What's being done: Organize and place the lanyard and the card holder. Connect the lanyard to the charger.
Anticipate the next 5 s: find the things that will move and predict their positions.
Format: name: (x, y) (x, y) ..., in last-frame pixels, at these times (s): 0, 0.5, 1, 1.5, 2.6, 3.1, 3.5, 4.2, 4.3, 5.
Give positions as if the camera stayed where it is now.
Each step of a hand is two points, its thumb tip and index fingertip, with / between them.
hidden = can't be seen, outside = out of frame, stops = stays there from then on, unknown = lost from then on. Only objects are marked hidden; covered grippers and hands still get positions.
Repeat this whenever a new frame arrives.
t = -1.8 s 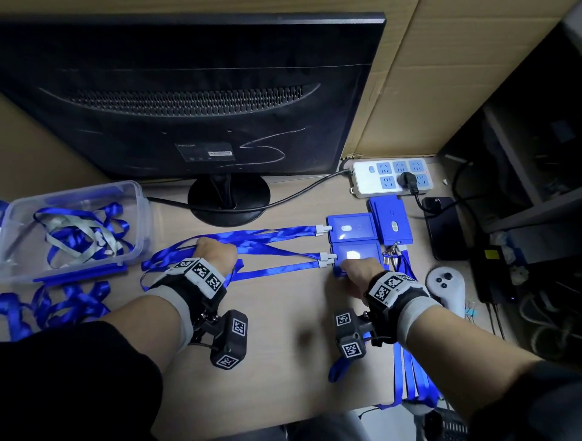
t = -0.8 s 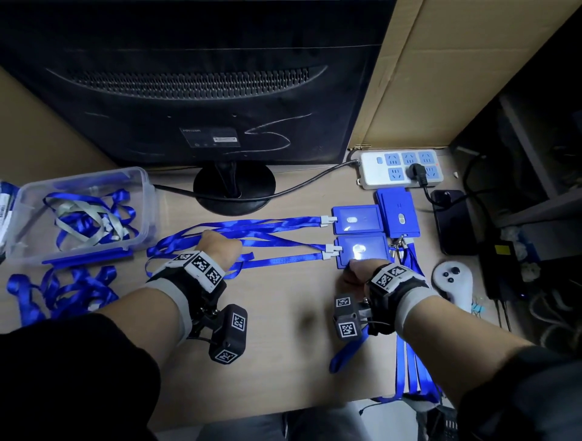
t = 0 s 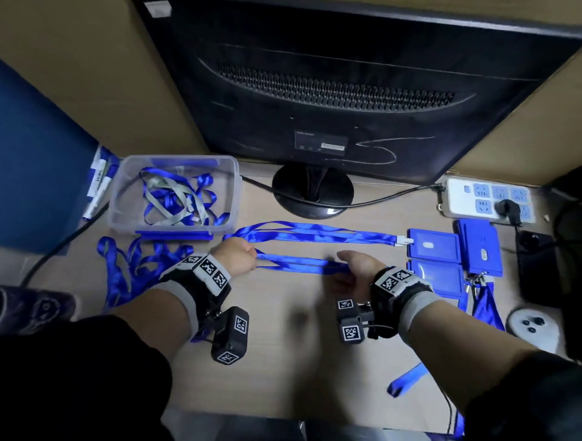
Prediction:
blue card holder: (437, 277) (437, 277) (437, 277) (437, 277) (440, 282) (445, 280) (452, 280) (452, 280) (452, 280) hidden
blue lanyard with white clip: (296, 264) (287, 265) (311, 262) (336, 266) (359, 271) stops
blue card holder with white card: (479, 246) (479, 246) (479, 246) (479, 246) (479, 246) (479, 246) (479, 243) (489, 241) (504, 238) (425, 285)
blue lanyard with ring: (414, 375) (414, 375) (414, 375) (414, 375) (414, 375) (414, 375) (414, 375) (414, 375) (438, 357) (466, 397)
left hand: (251, 266)/(253, 266) (231, 259)/(240, 257) (256, 263)/(253, 266) (355, 264)/(356, 259) (432, 272)/(426, 271) (446, 277)/(431, 270) (454, 246)/(447, 252) (458, 236)/(454, 241) (465, 241)/(464, 238) (490, 319)/(515, 246)
right hand: (338, 257)/(334, 266) (340, 267)/(339, 271) (382, 270)/(392, 273) (448, 293)/(447, 297) (450, 287)/(450, 292) (456, 287)/(454, 298) (488, 268)/(502, 263) (486, 260)/(511, 257) (498, 255)/(523, 254) (491, 277)/(481, 313)

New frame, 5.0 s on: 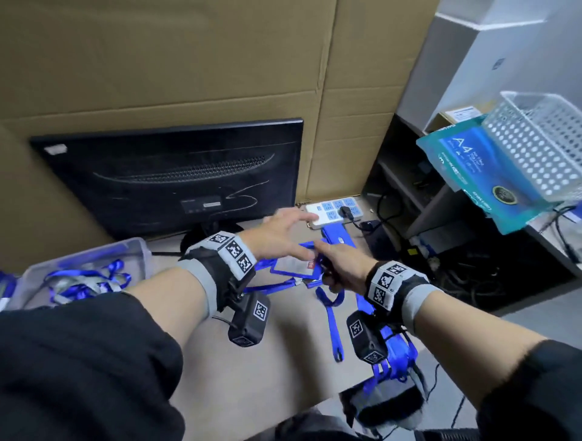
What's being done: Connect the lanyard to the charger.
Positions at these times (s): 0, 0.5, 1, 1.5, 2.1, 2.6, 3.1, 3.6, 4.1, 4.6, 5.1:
blue card holder with white card: (296, 265) (212, 286) (206, 289) (227, 266) (201, 226) (52, 296) (11, 344) (23, 397) outside (16, 427) (6, 408)
blue lanyard with ring: (331, 314) (279, 329) (258, 328) (237, 299) (235, 247) (121, 267) (69, 282) (57, 295) hidden hidden hidden
blue lanyard with metal hook: hidden hidden hidden hidden hidden (131, 393) (131, 393) (131, 393) (133, 397) (71, 370) (14, 306)
left hand: (314, 257)/(316, 218) (236, 265)/(223, 275) (228, 274)/(220, 283) (232, 238)/(241, 260) (195, 194)/(202, 217) (27, 258)/(58, 265) outside (8, 378)/(19, 370) (54, 425)/(65, 414) outside/(7, 403) outside
right hand: (316, 239)/(320, 261) (240, 279)/(246, 286) (221, 284)/(235, 291) (254, 216)/(248, 224) (231, 270)/(239, 275) (148, 255)/(145, 264) (87, 274)/(94, 264) (81, 317)/(75, 313) (136, 405)/(134, 408) (34, 375)/(23, 375) outside

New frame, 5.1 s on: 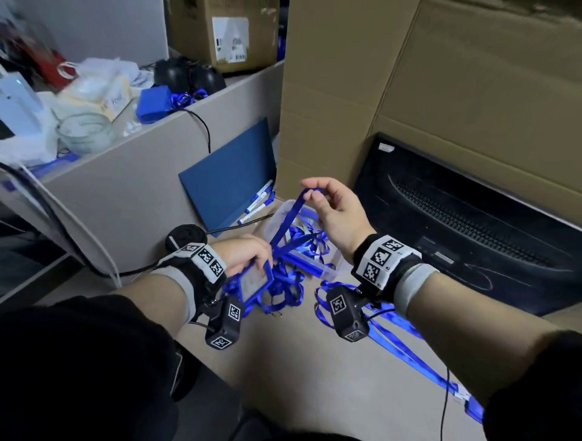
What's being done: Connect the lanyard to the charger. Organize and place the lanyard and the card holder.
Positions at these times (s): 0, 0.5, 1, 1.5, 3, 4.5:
blue card holder with white card: (254, 281) (268, 267) (291, 266) (318, 291) (411, 336) (420, 323)
blue lanyard with metal hook: (289, 225) (307, 249) (307, 275) (361, 282) (410, 423) (419, 428)
left hand: (259, 267)/(270, 266) (265, 252)/(272, 245) (289, 248)/(298, 242) (328, 284)/(347, 281) (429, 342)/(446, 360) (471, 339)/(441, 335)
right hand: (315, 194)/(305, 186) (318, 264)/(312, 228) (306, 274)/(321, 279) (365, 291)/(367, 291) (459, 366)/(445, 375) (462, 359)/(467, 348)

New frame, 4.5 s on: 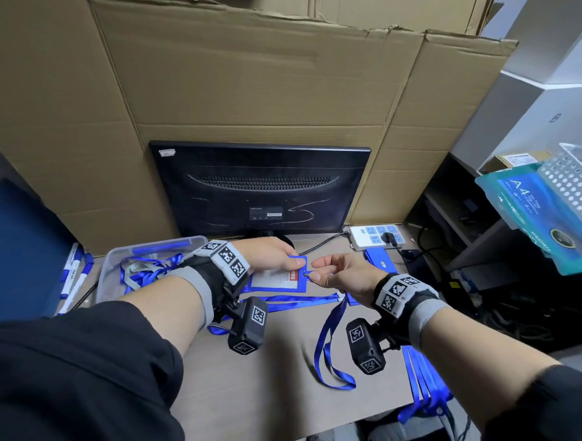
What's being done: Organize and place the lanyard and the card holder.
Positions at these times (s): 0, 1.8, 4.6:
blue card holder with white card: (277, 276) (370, 318) hidden
blue lanyard with metal hook: (326, 346) (295, 325) (276, 338)
left hand: (309, 263)/(296, 273) (332, 306)/(334, 301) (248, 307)/(247, 308)
right hand: (314, 279)/(314, 269) (367, 318)/(374, 314) (333, 308)/(337, 307)

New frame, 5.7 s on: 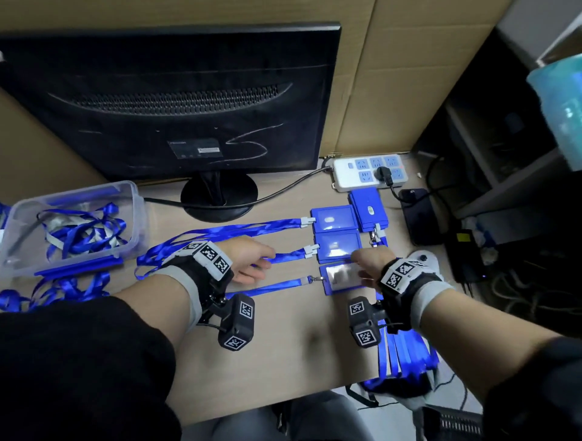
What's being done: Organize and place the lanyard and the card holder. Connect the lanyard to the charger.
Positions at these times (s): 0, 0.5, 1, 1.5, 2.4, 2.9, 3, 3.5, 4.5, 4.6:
blue card holder with white card: (368, 208) (365, 206) (368, 201) (369, 214) (135, 286) (125, 300) (130, 289) (134, 272) outside outside
blue lanyard with white clip: hidden hidden (383, 317) (391, 303) (217, 347) (172, 351) (168, 345) (186, 244) (44, 218) (42, 216)
left hand: (275, 253)/(272, 257) (309, 221)/(307, 231) (318, 213)/(316, 218) (373, 247)/(391, 209) (160, 280)/(167, 277) (146, 283)/(164, 280) (149, 268)/(168, 270) (142, 216)/(137, 262) outside/(3, 284) outside/(4, 295)
right hand: (352, 261)/(353, 262) (362, 225)/(377, 215) (361, 217)/(378, 209) (372, 226)/(386, 230) (181, 287)/(186, 288) (162, 291)/(163, 288) (158, 261)/(161, 263) (253, 146)/(248, 149) (54, 224)/(34, 227) (48, 215)/(29, 217)

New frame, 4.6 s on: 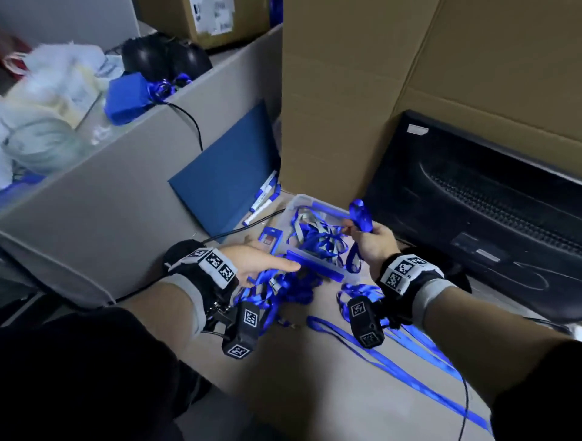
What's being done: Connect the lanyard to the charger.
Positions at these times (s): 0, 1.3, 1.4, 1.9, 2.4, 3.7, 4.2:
blue card holder with white card: (266, 247) (284, 316) (280, 321) (264, 303) (251, 278) (282, 286) (269, 267)
blue lanyard with white clip: (357, 232) (330, 245) (330, 245) (330, 245) hidden hidden hidden
blue lanyard with metal hook: (282, 291) (282, 291) (282, 291) (286, 297) (278, 296) (337, 287) (303, 284)
left hand: (301, 265)/(286, 260) (285, 337)/(306, 321) (284, 333)/(300, 322) (265, 320)/(283, 309) (262, 293)/(272, 292) (293, 251)/(291, 270) (291, 274)/(308, 269)
right hand: (354, 230)/(345, 226) (327, 331)/(318, 323) (333, 329)/(325, 322) (295, 333)/(293, 320) (285, 252)/(297, 255) (363, 294)/(370, 262) (301, 278)/(298, 245)

